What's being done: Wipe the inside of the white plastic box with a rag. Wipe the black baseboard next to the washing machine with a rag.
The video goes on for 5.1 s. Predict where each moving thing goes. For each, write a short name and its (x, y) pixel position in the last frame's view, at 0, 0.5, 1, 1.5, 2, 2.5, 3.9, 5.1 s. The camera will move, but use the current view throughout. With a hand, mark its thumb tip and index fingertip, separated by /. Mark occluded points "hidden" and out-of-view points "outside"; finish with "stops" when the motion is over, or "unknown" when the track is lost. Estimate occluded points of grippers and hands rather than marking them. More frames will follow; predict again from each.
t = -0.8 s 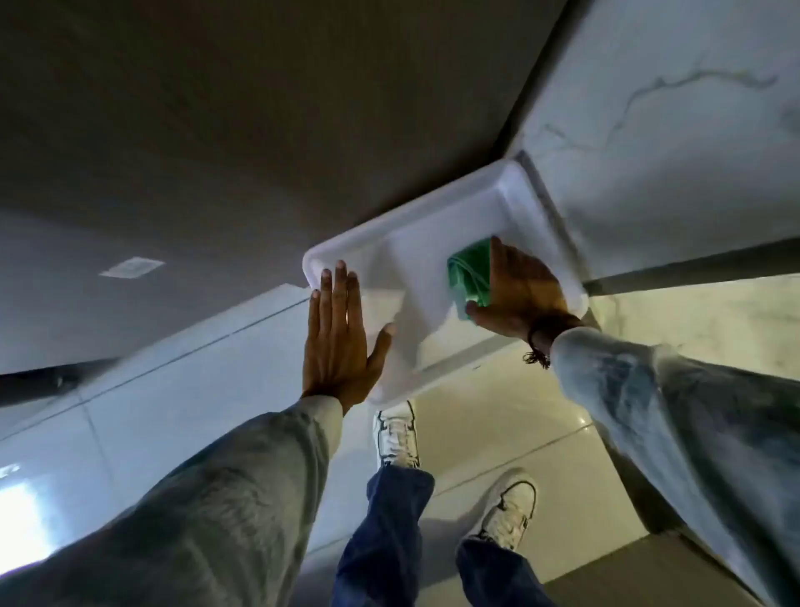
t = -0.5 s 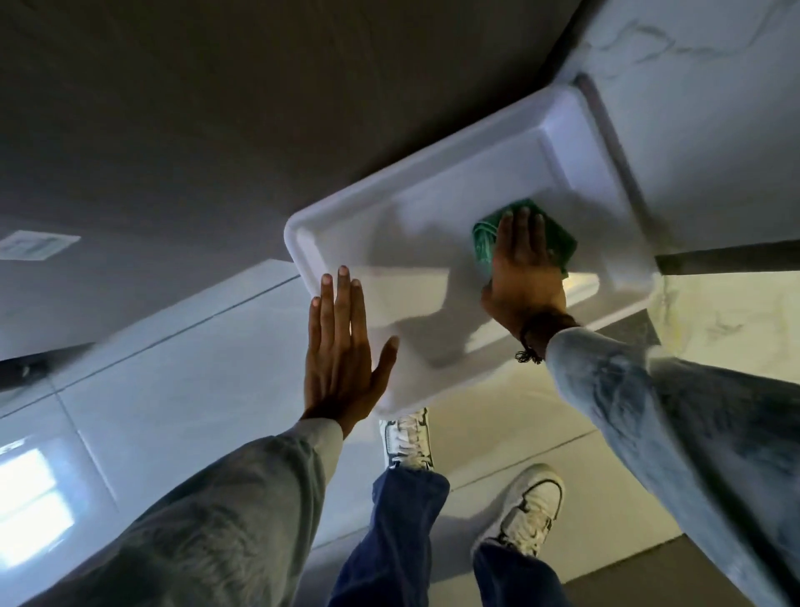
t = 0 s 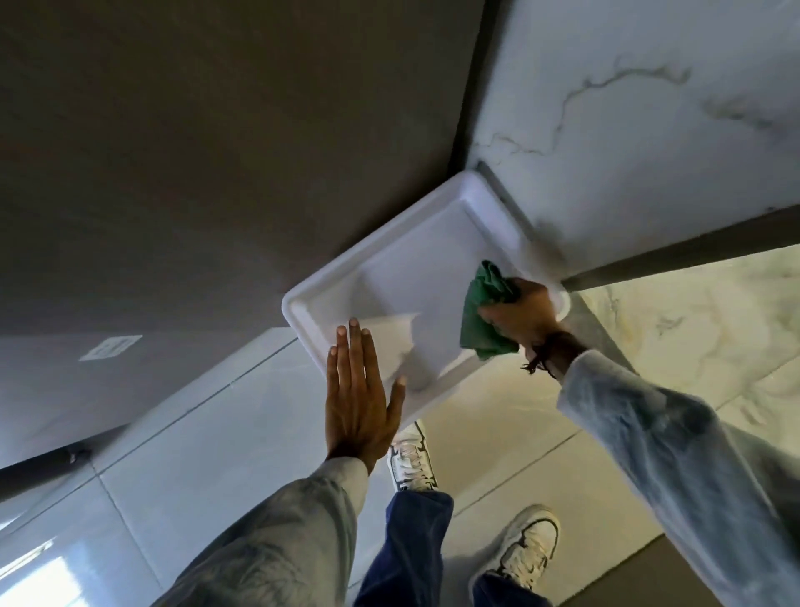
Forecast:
green rag: (488, 310) (723, 466) (620, 343) (559, 307) (570, 302) (568, 328) (651, 438) (665, 443)
left hand: (399, 374)/(361, 334) (626, 473)/(587, 399) (556, 376)/(535, 342) (524, 352)/(512, 324) (525, 352)/(512, 325) (525, 353)/(515, 325) (553, 376)/(539, 349) (552, 377)/(539, 350)
right hand: (479, 311)/(482, 296) (734, 474)/(716, 459) (607, 354)/(617, 339) (536, 311)/(565, 290) (547, 302)/(571, 286) (547, 334)/(566, 313) (630, 438)/(661, 432) (645, 439)/(680, 443)

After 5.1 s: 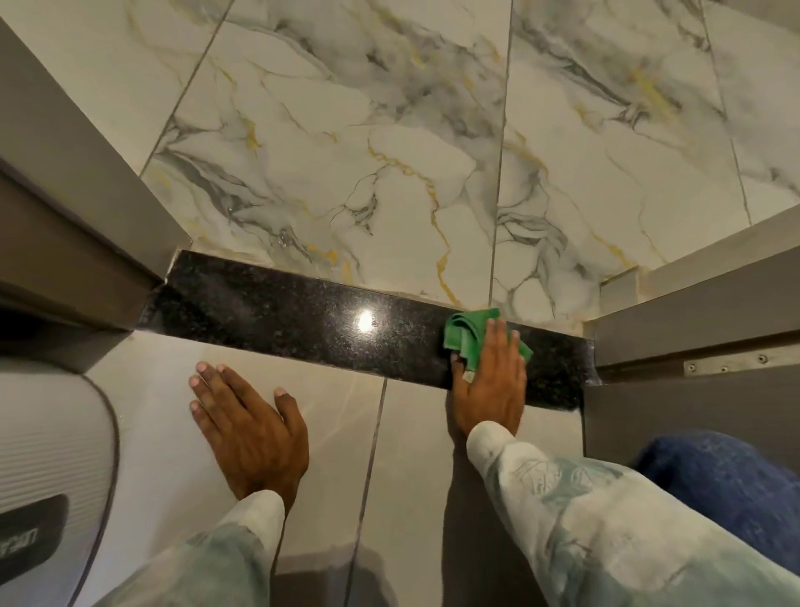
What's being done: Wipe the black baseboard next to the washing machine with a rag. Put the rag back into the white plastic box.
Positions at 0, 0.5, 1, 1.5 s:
green rag: (481, 340) (366, 319) hidden outside
left hand: (274, 393)/(216, 373) (238, 403)/(180, 364) unknown
right hand: (460, 357)/(494, 323) (371, 332)/(377, 315) unknown

